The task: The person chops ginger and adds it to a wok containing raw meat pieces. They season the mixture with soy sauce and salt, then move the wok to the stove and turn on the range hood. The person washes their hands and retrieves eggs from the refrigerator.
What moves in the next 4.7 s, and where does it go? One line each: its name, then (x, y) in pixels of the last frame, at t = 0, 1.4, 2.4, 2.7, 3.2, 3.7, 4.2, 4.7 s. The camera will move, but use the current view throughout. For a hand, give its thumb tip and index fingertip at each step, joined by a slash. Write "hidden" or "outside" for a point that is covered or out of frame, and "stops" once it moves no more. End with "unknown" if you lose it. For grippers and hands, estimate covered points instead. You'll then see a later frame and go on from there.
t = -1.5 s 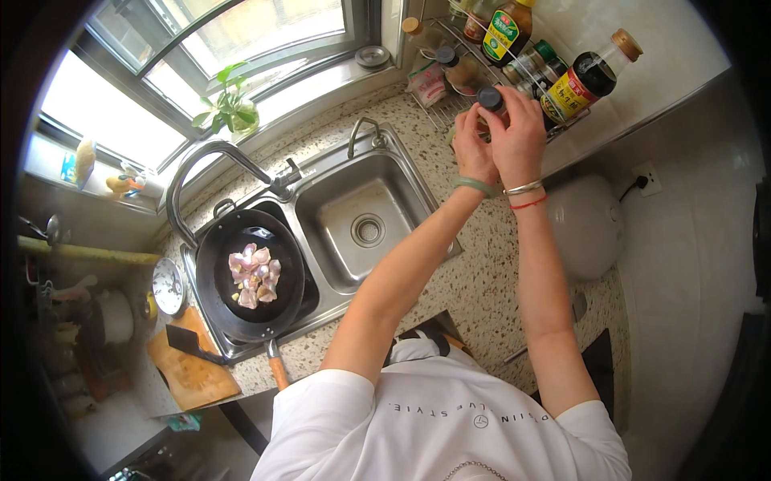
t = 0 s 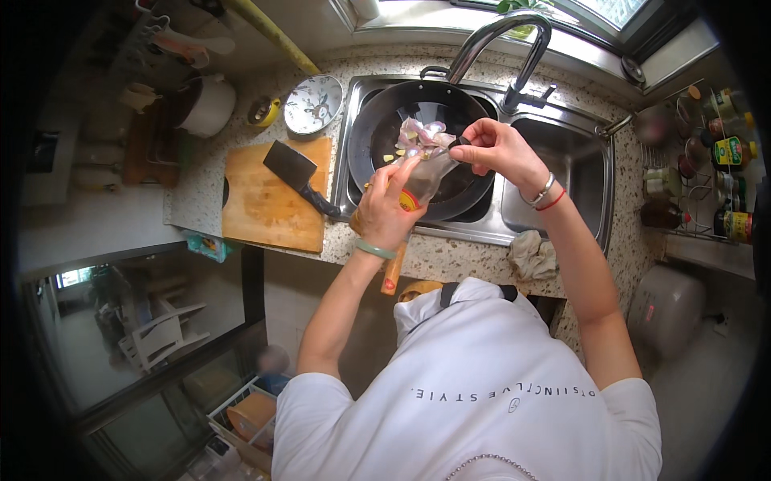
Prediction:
clear glass bottle with black cap: (423, 183) (386, 178) (380, 182) (407, 172) (481, 168) (629, 174) (736, 203) (720, 191)
left hand: (423, 199)/(416, 159) (376, 204)/(382, 163) (377, 208)/(374, 166) (410, 200)/(401, 152) (485, 197)/(474, 143) (619, 205)/(634, 143) (720, 231)/(740, 184) (710, 217)/(722, 172)
right hand: (452, 152)/(467, 146) (425, 187)/(424, 165) (419, 178)/(420, 157) (445, 135)/(447, 127) (535, 125)/(504, 122) (646, 163)/(651, 160) (753, 201)/(756, 191) (728, 186)/(732, 182)

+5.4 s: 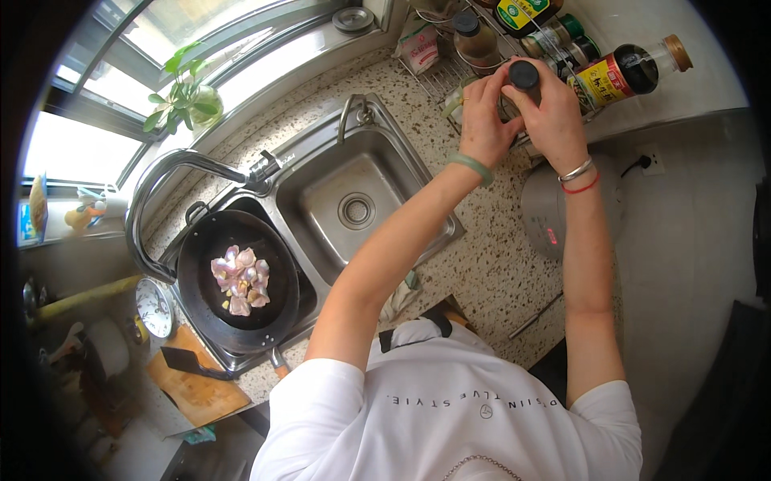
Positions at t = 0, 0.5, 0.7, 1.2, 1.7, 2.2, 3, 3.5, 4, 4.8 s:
salt jar with green lid: (459, 103) (459, 103) (459, 103) (459, 103) (459, 103) (459, 103) (468, 99) (380, 187) (267, 300) (235, 330)
small green spoon: hidden hidden hidden hidden hidden hidden hidden hidden (264, 307) (238, 327)
left hand: (521, 118)/(506, 67) (513, 126)/(499, 76) (508, 128)/(500, 84) (473, 112)/(466, 90) (481, 120)/(478, 117) (468, 108)/(464, 109) (461, 98)/(454, 118) (366, 205)/(375, 215) (284, 330)/(281, 325) (251, 355)/(250, 352)
right hand: (512, 82)/(518, 66) (514, 105)/(532, 74) (514, 113)/(533, 84) (532, 148)/(535, 128) (493, 137)/(478, 130) (496, 134)/(482, 127) (484, 123)/(466, 119) (426, 182)/(415, 173) (279, 302)/(277, 299) (248, 317)/(254, 316)

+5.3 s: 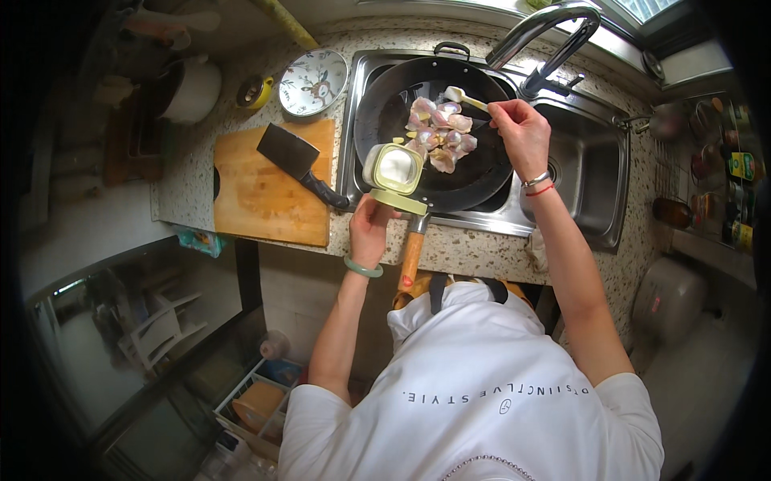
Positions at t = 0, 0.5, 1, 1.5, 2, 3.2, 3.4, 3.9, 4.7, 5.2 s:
salt jar with green lid: (394, 170) (399, 169) (400, 173) (406, 178) (402, 180) (409, 194) (414, 192) (474, 178) (567, 176) (648, 178)
small green spoon: (467, 100) (459, 93) (483, 130) (503, 93) (481, 123) (449, 129) (466, 131) (487, 178) hidden hidden
left hand: (389, 202)/(390, 204) (393, 203)/(396, 206) (393, 207)/(397, 206) (397, 212)/(401, 209) (394, 214)/(397, 206) (397, 223)/(402, 218) (403, 222)/(408, 219) (459, 206)/(460, 205) (540, 189)/(538, 200) (625, 174)/(622, 186)
right hand: (493, 108)/(494, 110) (485, 101)/(486, 102) (510, 134)/(511, 135) (524, 104)/(527, 106) (505, 130)/(507, 131) (473, 136)/(475, 135) (494, 138)/(493, 141) (500, 185)/(504, 184) (597, 175)/(587, 156) (663, 213)/(646, 187)

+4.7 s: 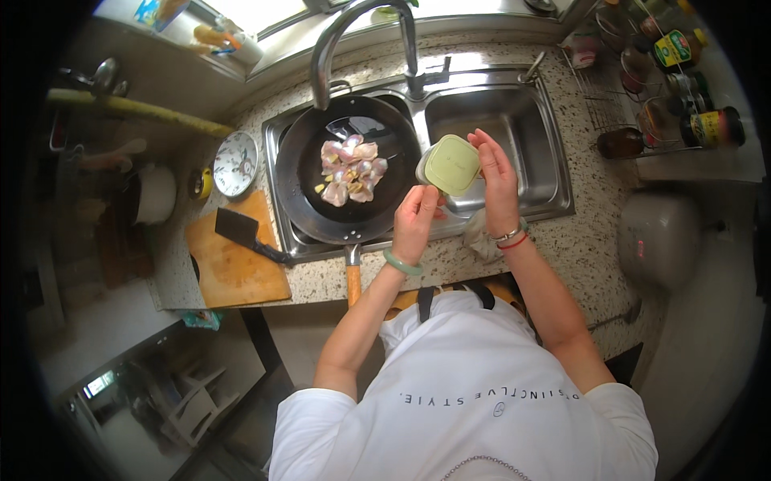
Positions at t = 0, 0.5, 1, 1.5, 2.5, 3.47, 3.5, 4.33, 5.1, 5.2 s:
salt jar with green lid: (449, 165) (559, 121) (614, 102) (617, 107) (609, 109) stops
left hand: (432, 188)/(442, 198) (532, 129)/(540, 143) (589, 98)/(591, 113) (598, 105)/(597, 118) (391, 207)/(398, 200) (360, 275)/(368, 280) (361, 275)/(370, 280) (382, 286)/(382, 283) (343, 87)/(339, 79) (344, 87)/(339, 80)
right hand: (486, 147)/(478, 132) (595, 149)/(570, 130) (623, 131)/(605, 122) (620, 125)/(605, 122) (442, 178)/(419, 187) (373, 243)/(368, 256) (370, 245)/(365, 259) (351, 263)/(357, 267) stops

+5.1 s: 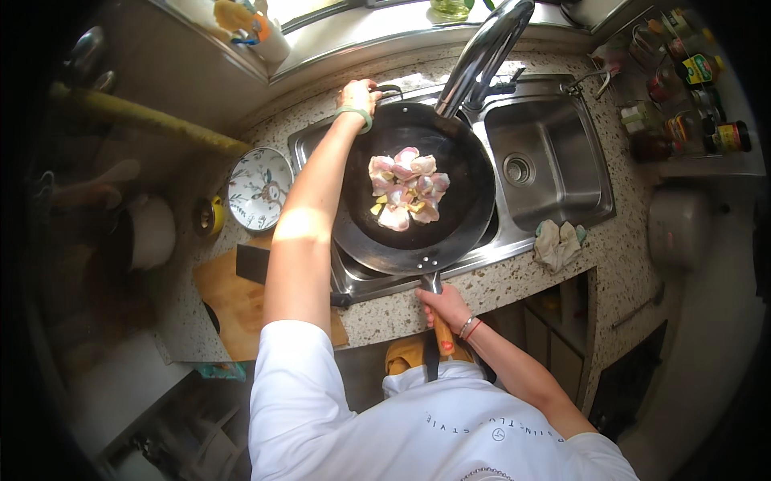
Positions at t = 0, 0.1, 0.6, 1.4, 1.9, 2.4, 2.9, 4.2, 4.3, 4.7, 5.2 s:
black wok with wooden handle: (408, 188) (409, 189) (407, 190) (475, 274) (591, 339) (637, 380) (638, 375) (648, 369) (647, 369) (647, 365) (651, 370)
left hand: (378, 94)/(371, 85) (379, 94)/(371, 87) (361, 93)/(353, 88) (438, 137)/(425, 123) (649, 243)/(646, 228) (676, 357)/(679, 349) (667, 362)/(670, 354) (632, 397)/(631, 394) (628, 398)/(627, 395) (620, 401)/(624, 392) (615, 407)/(605, 408)
right hand: (418, 292)/(426, 300) (417, 293)/(426, 302) (433, 298)/(444, 307) (496, 392)/(503, 395) (552, 439)/(551, 442) (591, 440)/(589, 442) (612, 411)/(607, 418) (621, 392)/(616, 397) (622, 391)/(616, 395) (622, 387)/(616, 385) (625, 394)/(618, 398)

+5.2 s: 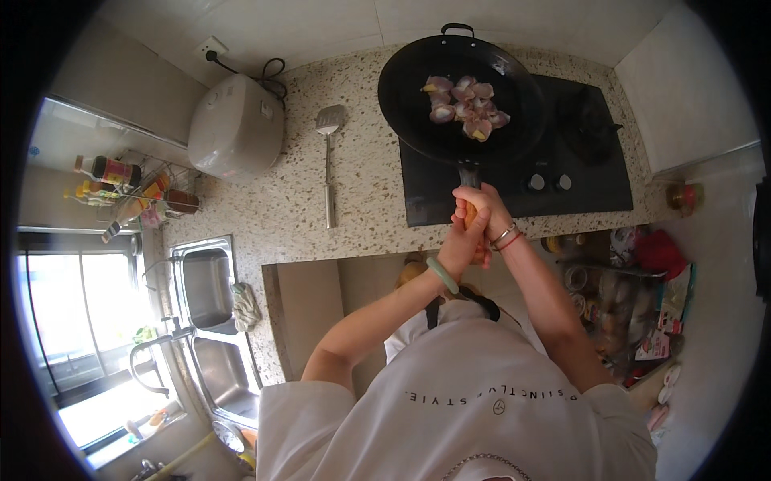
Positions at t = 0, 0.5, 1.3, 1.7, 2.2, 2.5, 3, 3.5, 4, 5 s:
left hand: (482, 209)/(480, 226) (490, 210)/(490, 224) (488, 215)/(482, 218) (491, 219)/(476, 225) (560, 186)/(566, 151) (558, 182)/(568, 146) (574, 192)/(575, 162) (565, 221)/(566, 208) (530, 219)/(531, 202) (624, 138)/(610, 89)
right hand: (458, 190)/(462, 204) (464, 189)/(467, 205) (475, 183)/(474, 206) (489, 182)/(495, 193) unknown

